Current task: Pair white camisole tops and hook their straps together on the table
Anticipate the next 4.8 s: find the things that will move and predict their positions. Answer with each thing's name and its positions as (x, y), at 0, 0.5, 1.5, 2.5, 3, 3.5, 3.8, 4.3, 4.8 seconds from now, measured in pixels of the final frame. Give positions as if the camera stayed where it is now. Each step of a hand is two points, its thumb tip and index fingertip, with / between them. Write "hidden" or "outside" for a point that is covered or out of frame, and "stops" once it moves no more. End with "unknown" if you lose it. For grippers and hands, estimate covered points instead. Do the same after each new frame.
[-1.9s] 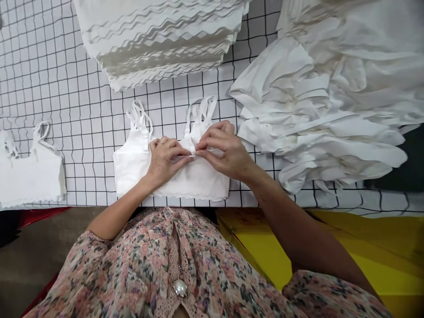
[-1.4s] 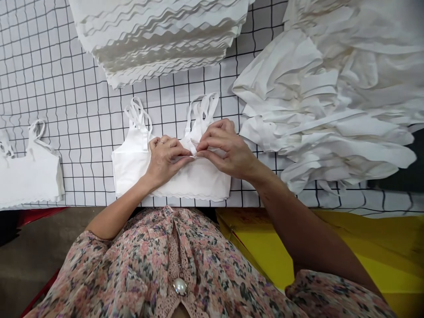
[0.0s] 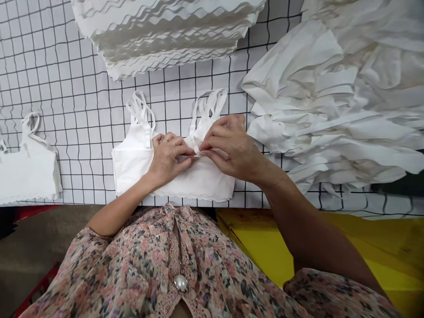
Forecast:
right hand: (200, 149)/(199, 156) (200, 150)/(200, 156) (203, 153)/(207, 155) (201, 155)/(206, 159) (201, 154)/(206, 159) (199, 154)/(202, 158) (200, 154)/(204, 159) (206, 149)/(196, 147) (201, 158)/(201, 157)

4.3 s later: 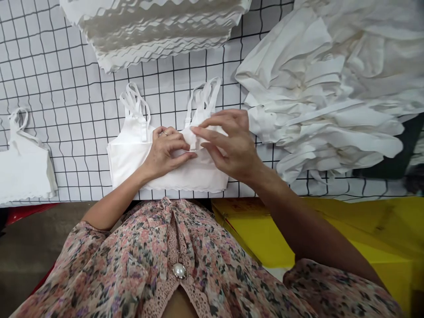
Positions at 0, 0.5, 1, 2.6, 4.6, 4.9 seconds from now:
white camisole top: (173, 173) (173, 173) (173, 173) (174, 166) (162, 186) (162, 186)
left hand: (196, 153)/(186, 155) (195, 152)/(190, 153) (195, 153)/(189, 156) (190, 153)/(186, 141) (142, 167)/(143, 154) unknown
right hand: (201, 142)/(191, 140) (196, 150)/(196, 150) (200, 150)/(200, 150) (204, 67)/(213, 78) unknown

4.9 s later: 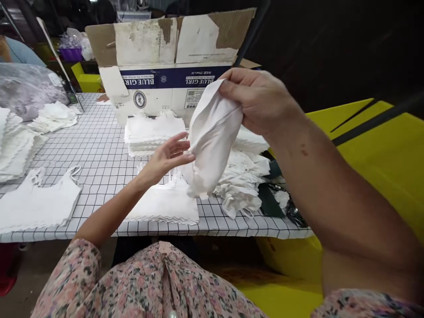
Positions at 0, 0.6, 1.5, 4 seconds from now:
white camisole top: (212, 137) (168, 160) (195, 173) (199, 155)
left hand: (192, 158)/(192, 140) (166, 135)/(165, 137) (185, 163)/(182, 172) unknown
right hand: (206, 89)/(210, 95) (169, 169)/(179, 166) (187, 139)/(187, 146) (241, 155)/(245, 157)

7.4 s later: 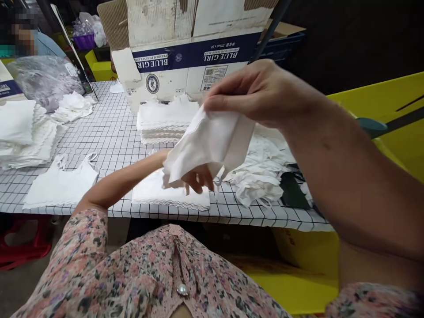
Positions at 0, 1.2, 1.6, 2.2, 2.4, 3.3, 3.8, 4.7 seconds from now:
white camisole top: (209, 143) (199, 122) (200, 132) (187, 128) (179, 159) (178, 185) (173, 188) (177, 181)
left hand: (205, 167)/(202, 172) (167, 87)/(157, 105) (145, 115)/(133, 118) (145, 125)/(140, 117) (144, 150)/(144, 149) (153, 200)/(159, 187) (149, 161)/(154, 161) (130, 135)/(122, 139)
right hand: (193, 110)/(202, 118) (247, 109)/(243, 110) unknown

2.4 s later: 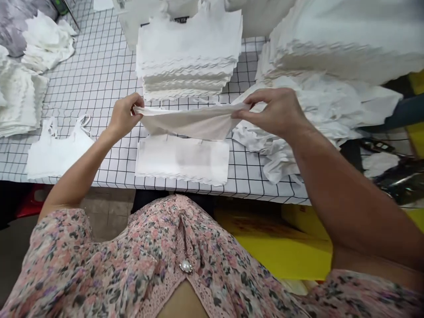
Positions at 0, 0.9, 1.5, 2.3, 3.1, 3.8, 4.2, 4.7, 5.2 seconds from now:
white camisole top: (189, 121) (186, 155) (179, 159) (185, 151) (175, 158) (180, 156) (180, 153) (182, 151) (186, 162)
left hand: (142, 110)/(142, 108) (156, 173)/(163, 158) (150, 124)/(156, 125) (120, 88)/(111, 96) (139, 120)/(143, 120) (160, 129)/(161, 130) (170, 114)/(167, 117) (167, 139)/(167, 137) (174, 153)/(171, 150)
right hand: (232, 113)/(246, 110) (206, 185)/(209, 159) (180, 143)/(175, 142) (159, 172)/(149, 151) (134, 112)/(141, 130) (167, 117)/(169, 120) (162, 119)/(164, 116) (158, 79)/(167, 77) (177, 142)/(178, 145)

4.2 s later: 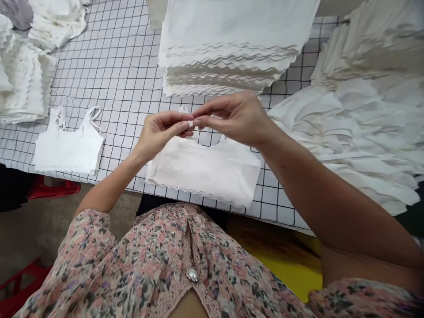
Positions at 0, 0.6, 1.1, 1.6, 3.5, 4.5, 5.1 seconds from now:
left hand: (199, 121)/(192, 122) (186, 145)/(186, 142) (190, 159)/(187, 155) (194, 157)/(190, 159) (182, 162)/(175, 161) (157, 163)/(156, 166) (152, 162)/(151, 164)
right hand: (187, 126)/(189, 121) (191, 73)/(203, 70) (197, 149)/(197, 153) (192, 153)/(195, 156) (181, 115)/(191, 119) (247, 174)/(252, 184) (252, 173)/(255, 183)

